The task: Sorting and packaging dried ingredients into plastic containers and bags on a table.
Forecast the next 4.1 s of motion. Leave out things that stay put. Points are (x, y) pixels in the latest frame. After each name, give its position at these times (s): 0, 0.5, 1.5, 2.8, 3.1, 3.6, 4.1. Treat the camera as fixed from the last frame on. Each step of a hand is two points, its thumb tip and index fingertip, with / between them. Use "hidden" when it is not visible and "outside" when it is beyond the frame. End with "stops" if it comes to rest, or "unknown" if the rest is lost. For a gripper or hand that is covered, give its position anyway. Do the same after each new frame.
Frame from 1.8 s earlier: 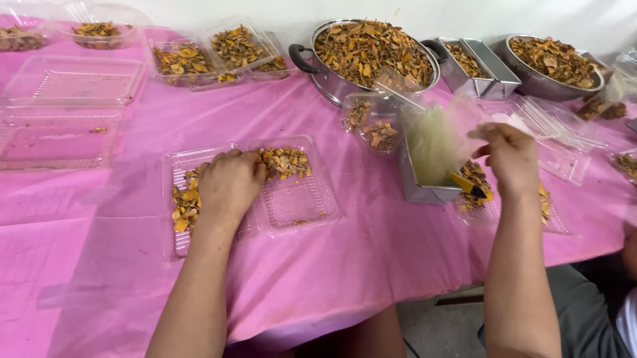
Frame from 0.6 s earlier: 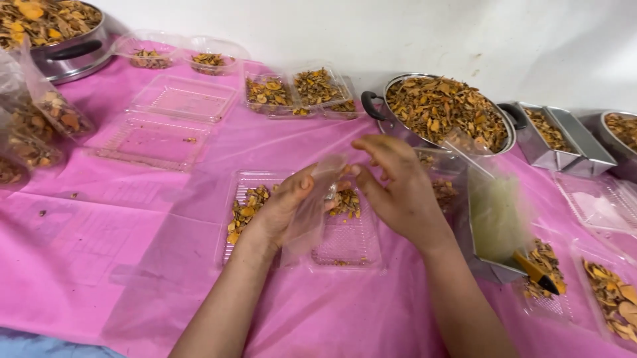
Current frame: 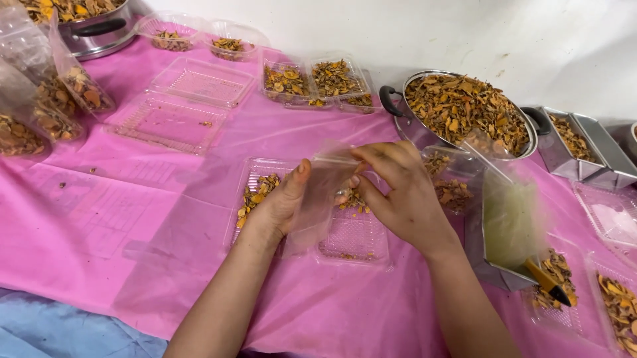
small clear zip bag: (318, 201) (321, 203) (318, 217) (360, 197) (345, 174) (336, 169) (408, 158)
left hand: (303, 161)/(356, 157) (318, 162)/(352, 155) (334, 195)/(362, 162) (339, 188)/(332, 200) (325, 167)/(316, 180) (318, 163)/(309, 178) (350, 186)/(328, 130)
right hand: (355, 178)/(351, 151) (353, 176)/(353, 148) (361, 189)/(349, 182) (353, 191)/(356, 195) (346, 196)/(347, 192) (334, 193)/(337, 189) (419, 172)/(411, 165)

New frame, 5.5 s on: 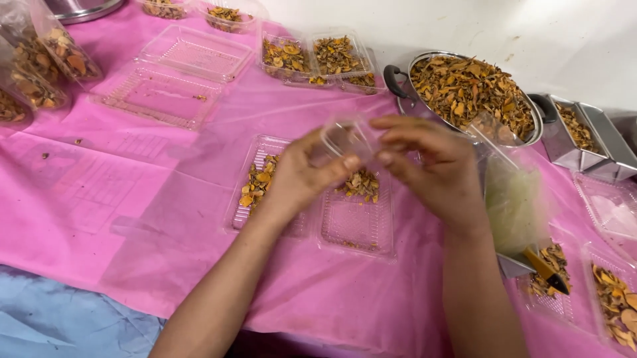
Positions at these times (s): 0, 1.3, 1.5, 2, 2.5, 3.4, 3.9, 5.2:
small clear zip bag: (346, 144) (335, 162) (336, 161) (341, 165) (342, 158) (329, 151) (334, 162) (326, 146)
bunch of dried orange-brown slices: (359, 184) (366, 160) (364, 165) (363, 158) (336, 168) (332, 171) (330, 172) (314, 154)
left hand: (367, 165)/(358, 133) (342, 188)/(326, 136) (343, 188)/(329, 139) (350, 194)/(332, 143) (350, 184)/(333, 136) (340, 176)/(321, 120) (344, 191)/(324, 143) (340, 169)/(317, 124)
right hand: (375, 155)/(377, 141) (359, 165)/(349, 146) (353, 175)/(342, 157) (373, 168)/(355, 148) (382, 150)/(366, 133) (356, 174)/(348, 169) (362, 167)/(347, 138) (323, 186)/(331, 174)

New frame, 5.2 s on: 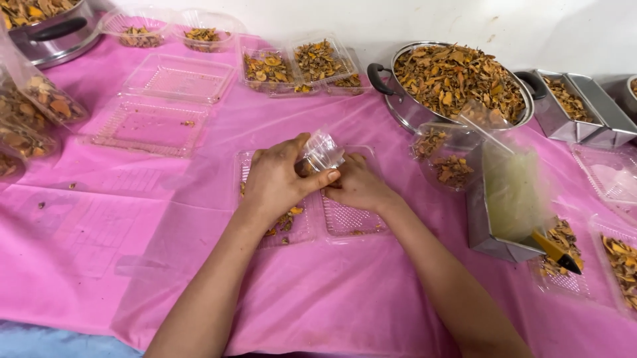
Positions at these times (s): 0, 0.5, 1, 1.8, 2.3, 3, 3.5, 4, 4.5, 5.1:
small clear zip bag: (318, 156) (320, 159) (318, 177) (291, 169) (305, 185) (284, 169) (288, 169) (288, 167) (304, 192) (297, 191)
open clear plastic clamshell tray: (315, 197) (294, 206) (287, 211) stops
bunch of dried orange-brown slices: (308, 166) hidden hidden (288, 177) (300, 193) (281, 183) (284, 184) (283, 183) (293, 204) (287, 202)
left hand: (336, 178)/(307, 136) (337, 181)/(308, 138) (331, 201)/(308, 157) (275, 133)/(319, 143) (325, 135)/(328, 158) (301, 129)/(317, 157) (304, 130)/(323, 160) (302, 134)/(326, 167) (301, 144)/(332, 178) (307, 141)/(309, 143)
right hand: (322, 194)/(328, 181) (316, 195)/(320, 191) (348, 180)/(340, 161) (348, 198)/(333, 170) (354, 189)/(339, 181) (313, 204)/(319, 177) (321, 187)/(322, 182) (329, 219)/(325, 182) (369, 204)/(363, 195) (340, 205)/(337, 199)

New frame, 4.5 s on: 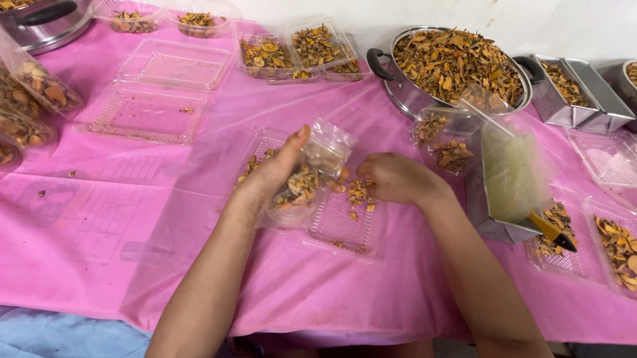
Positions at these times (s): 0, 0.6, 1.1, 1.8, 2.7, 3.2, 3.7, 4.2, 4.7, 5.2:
small clear zip bag: (309, 175) (300, 174) (302, 176) (313, 140) (325, 156) (285, 141) (303, 148) (317, 145) (330, 158) (282, 126)
bunch of dried orange-brown slices: (298, 187) (291, 186) (294, 185) (305, 155) (290, 159) (284, 161) (298, 173) (295, 170) (292, 166) (289, 162)
left hand: (307, 125)/(334, 162) (312, 123)/(311, 127) (304, 120)/(304, 125) (335, 152)/(309, 105) (336, 184)/(318, 133) (303, 133)/(282, 109) (316, 141)/(302, 130) (329, 167)/(304, 124) (336, 185)/(321, 134) (331, 150)/(289, 97)
right hand: (370, 189)/(363, 180) (342, 191)/(338, 184) (344, 199)/(341, 181) (353, 186)/(353, 186) (339, 168)/(328, 144) (352, 176)/(339, 151) (337, 199)/(328, 193) (335, 190)/(331, 188) (345, 160)/(336, 142) (359, 175)/(357, 161)

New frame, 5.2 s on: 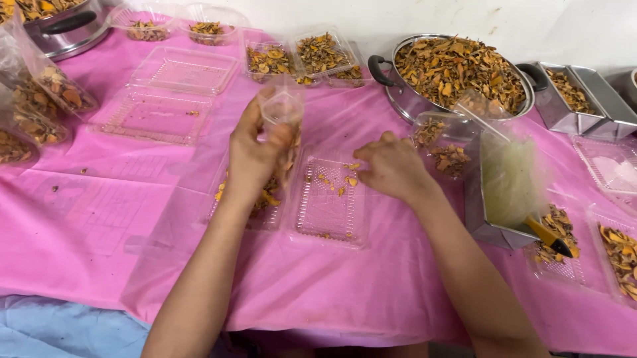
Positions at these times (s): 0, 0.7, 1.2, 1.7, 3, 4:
small clear zip bag: (283, 124) (316, 175) (317, 173) (317, 172) (311, 129) (292, 134)
bunch of dried orange-brown slices: (289, 159) (312, 189) (315, 185) (313, 183) hidden (293, 161)
left hand: (328, 148)/(290, 98) (314, 133)/(321, 150) (311, 128)/(316, 145) (309, 125)/(310, 141) (328, 157)/(299, 100) (296, 127)/(291, 111)
right hand: (360, 176)/(358, 162) (361, 181)/(361, 174) (360, 181)/(361, 168) (362, 175)/(363, 171) (352, 176)/(355, 179) (355, 169)/(354, 168)

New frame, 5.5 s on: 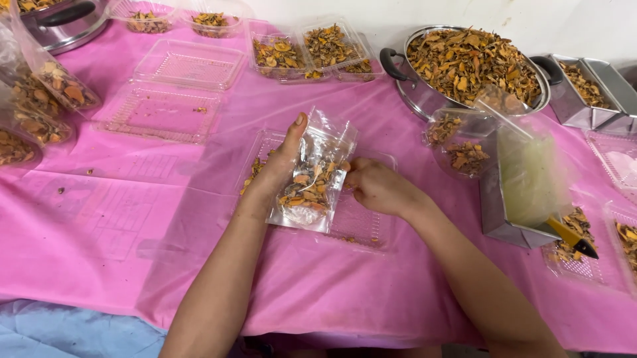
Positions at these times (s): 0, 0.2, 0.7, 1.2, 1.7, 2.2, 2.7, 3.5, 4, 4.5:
small clear zip bag: (315, 174) (312, 171) (308, 163) (330, 134) (346, 145) (332, 134) (331, 133) (331, 133) (334, 136) (353, 158)
bunch of dried orange-brown slices: (309, 187) (308, 182) (304, 175) (308, 167) (312, 158) (316, 149) (315, 149) (314, 149) (317, 151) hidden
left hand: (294, 106)/(299, 125) (292, 102)/(297, 117) (285, 103)/(293, 108) (344, 164)/(314, 101) (356, 181)/(330, 113) (350, 167)/(316, 108) (348, 166)/(316, 107) (350, 164)/(314, 105) (351, 169)/(318, 108) (362, 194)/(347, 130)
right hand: (354, 196)/(349, 189) (348, 191)/(344, 187) (351, 188)/(346, 189) (354, 173)/(350, 169) (387, 135)/(388, 124) (378, 167)/(383, 168) (374, 184)/(378, 184) (360, 190)/(367, 188) (356, 191)/(362, 188) (369, 159)/(363, 155)

